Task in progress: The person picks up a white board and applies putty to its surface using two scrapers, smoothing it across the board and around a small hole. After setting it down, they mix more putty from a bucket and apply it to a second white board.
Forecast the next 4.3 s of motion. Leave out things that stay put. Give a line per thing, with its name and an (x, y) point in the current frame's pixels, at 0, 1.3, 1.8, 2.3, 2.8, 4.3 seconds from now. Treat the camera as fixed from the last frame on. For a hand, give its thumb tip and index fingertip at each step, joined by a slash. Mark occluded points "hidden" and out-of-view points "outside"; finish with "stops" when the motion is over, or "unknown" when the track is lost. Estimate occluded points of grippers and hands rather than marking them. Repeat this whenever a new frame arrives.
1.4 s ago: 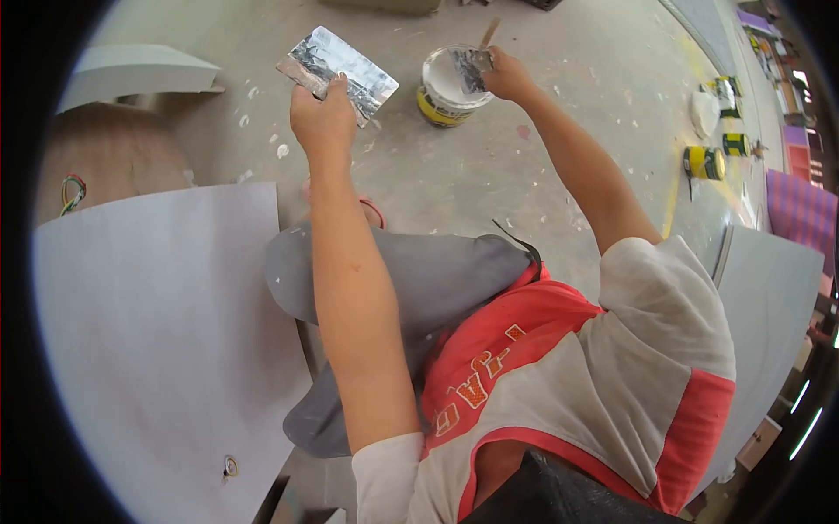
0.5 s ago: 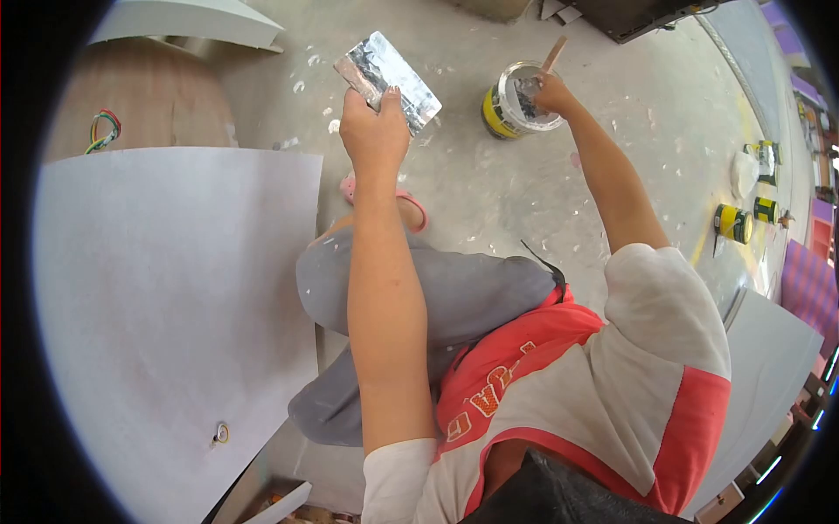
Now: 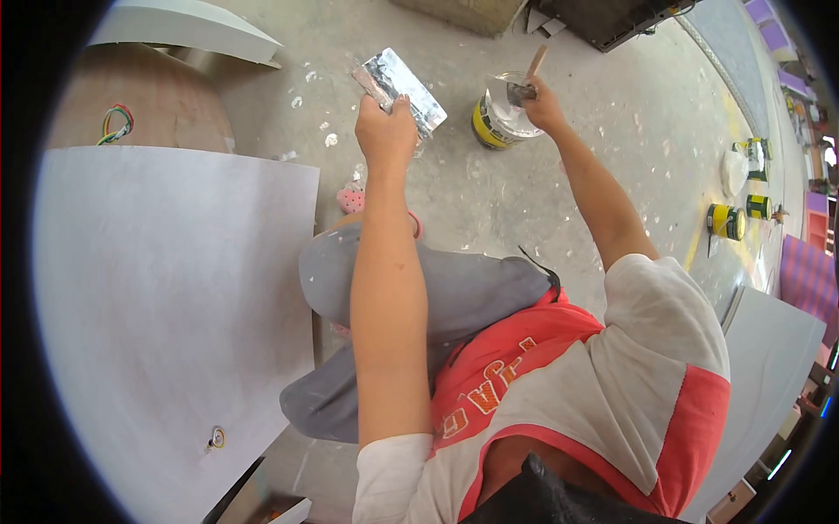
wide shiny metal scraper: (400, 92) (468, 73) (382, 100) (237, 256) outside (254, 453)
dark stained metal scraper: (509, 93) (542, 67) (537, 60) (465, 39) (246, 292) hidden
left hand: (402, 99)/(392, 100) (446, 124)/(444, 47) (373, 163)/(356, 78) (260, 319)/(180, 225) outside (288, 466)/(251, 453)
right hand: (525, 97)/(524, 81) (587, 115)/(556, 89) (553, 99)/(545, 69) (525, 127)/(513, 57) (306, 286)/(257, 280) unknown

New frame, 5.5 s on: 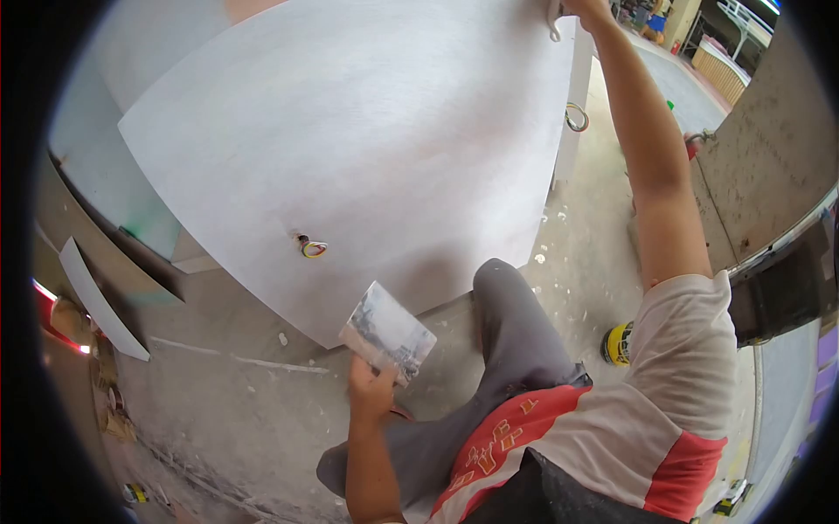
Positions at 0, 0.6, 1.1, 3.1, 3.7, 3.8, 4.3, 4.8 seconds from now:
wide shiny metal scraper: (388, 333) (379, 329) (399, 336) (353, 385) (357, 380) (356, 378) (354, 370) (356, 369)
dark stained metal scraper: (556, 16) (556, 11) (462, 1) hidden hidden hidden (118, 194) (113, 198)
left hand: (392, 364)/(376, 331) (380, 359)/(369, 327) (378, 376)/(382, 347) (345, 415)/(337, 389) (349, 410)/(343, 386) (348, 408)/(343, 386) (345, 403)/(342, 375) (346, 403)/(342, 374)
right hand: outside outside outside (101, 159)/(113, 135) (117, 152)/(124, 139) (124, 129)/(130, 118) (125, 203)/(129, 188) (127, 204)/(128, 186)

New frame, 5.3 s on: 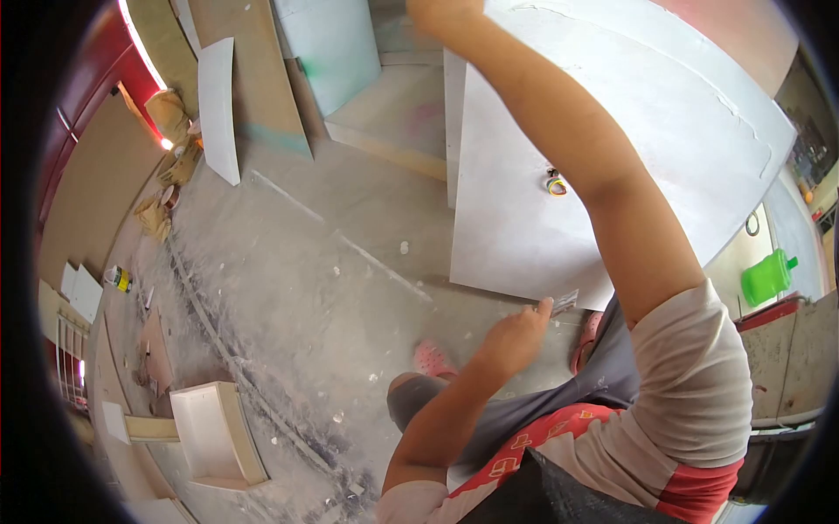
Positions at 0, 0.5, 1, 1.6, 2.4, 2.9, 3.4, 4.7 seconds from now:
wide shiny metal scraper: (564, 303) (563, 303) (556, 309) (565, 311) (579, 306) (586, 304) (588, 304) (576, 310)
dark stained metal scraper: hidden hidden hidden (757, 152) (769, 168) (774, 176) hidden (767, 188)
right hand: outside outside outside (764, 156)/(758, 153) unknown

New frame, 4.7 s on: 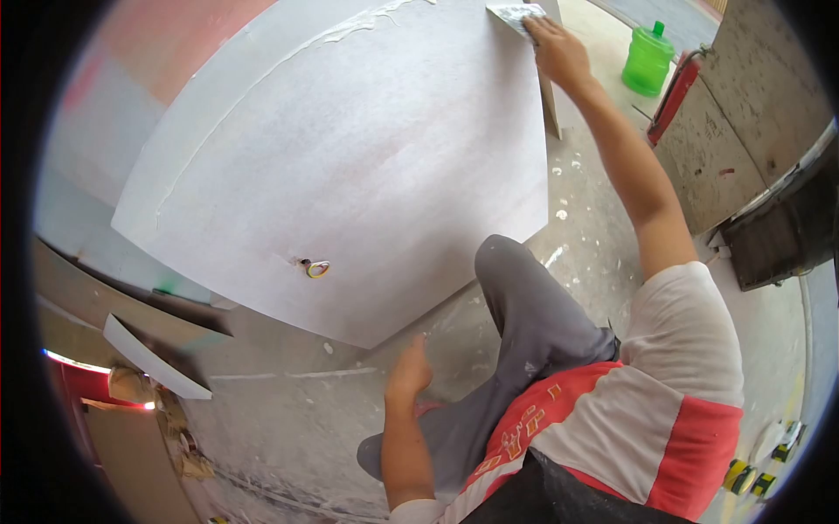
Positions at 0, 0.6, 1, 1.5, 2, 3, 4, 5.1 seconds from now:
wide shiny metal scraper: (430, 330) (431, 326) (425, 328) (415, 348) (397, 365) (373, 379) (416, 337) (407, 351)
dark stained metal scraper: (516, 20) (522, 24) (519, 7) hidden hidden (149, 305) (539, 53) (289, 114)
left hand: (420, 362)/(420, 336) (420, 354)/(422, 331) (412, 361)/(413, 337) (404, 384)/(403, 357) (389, 396)/(387, 373) (371, 406)/(366, 386) (404, 367)/(404, 342) (399, 379)/(397, 360)
right hand: (536, 34)/(523, 17) (548, 43)/(536, 32) outside (403, 2)/(404, 2) (206, 131)/(226, 124) (160, 307)/(160, 295) (543, 52)/(542, 50) (282, 131)/(297, 124)

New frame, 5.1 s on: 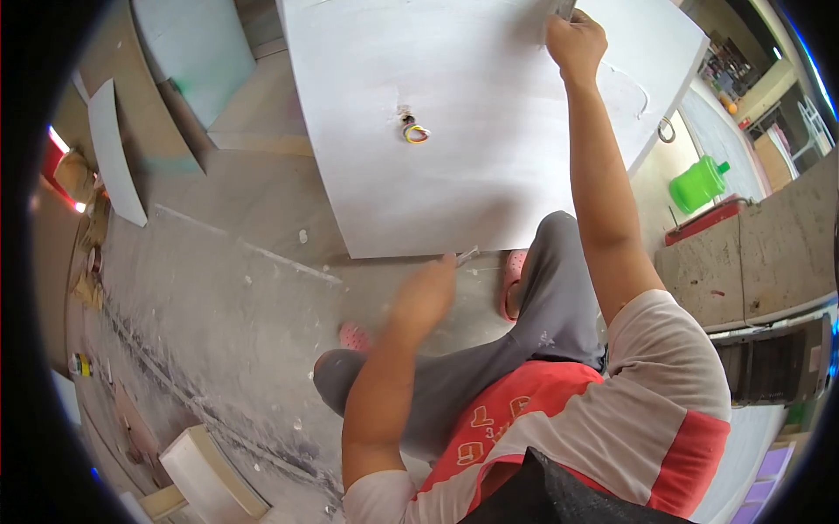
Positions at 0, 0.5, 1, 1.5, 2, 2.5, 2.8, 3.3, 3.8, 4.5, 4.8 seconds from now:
wide shiny metal scraper: (465, 257) (446, 258) (427, 257) (441, 258) (456, 267) (453, 274) (457, 267) (464, 253) (451, 247) (430, 257) (426, 255)
dark stained metal scraper: (564, 10) outside (248, 58) (474, 34) (655, 143) (658, 111) (668, 111) (658, 105) (589, 57) (438, 59) (364, 74)
left hand: (440, 282)/(445, 262) (424, 287)/(424, 267) (409, 285)/(409, 276) (414, 289)/(421, 265) (430, 294)/(436, 270) (432, 299)/(438, 276) (438, 290)/(448, 265) (439, 279)/(449, 259) (422, 280)/(430, 257) (410, 284)/(410, 275) (404, 279)/(405, 271)
right hand: (554, 13)/(553, 20) outside (265, 67)/(269, 58) (471, 42)/(471, 41) (661, 145)/(660, 140) (670, 108)/(666, 108) (682, 106)/(675, 100) (661, 102)/(657, 105) (590, 54)/(582, 58) (347, 39)/(362, 32) (296, 64)/(311, 49)

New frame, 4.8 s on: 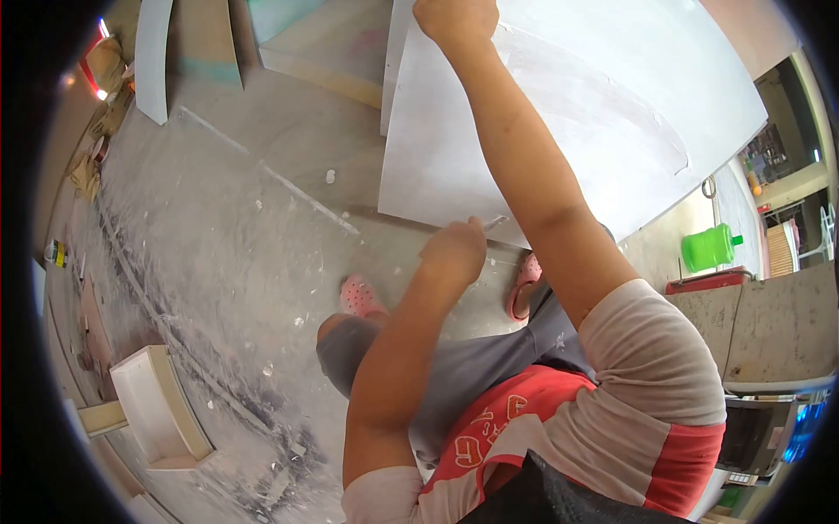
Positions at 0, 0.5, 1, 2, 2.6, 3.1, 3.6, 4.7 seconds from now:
wide shiny metal scraper: (493, 224) (491, 226) (503, 236) (510, 245) (520, 240) (518, 233) (506, 236) (495, 239)
dark stained metal scraper: (496, 30) (371, 24) (671, 139) (685, 200) (688, 157) (633, 99) (491, 47) (595, 93)
left hand: (464, 241)/(464, 234) (461, 247)/(463, 236) (478, 254)/(482, 235) (489, 255)/(493, 242) (494, 251)/(503, 237) (490, 248)/(497, 235) (477, 256)/(478, 242) (467, 260)/(477, 238)
right hand: outside (382, 53)/(387, 41) (666, 138)/(663, 136) (688, 198)/(686, 195) (688, 158)/(682, 162) (628, 92)/(625, 92) (488, 43)/(499, 43) (594, 100)/(601, 86)

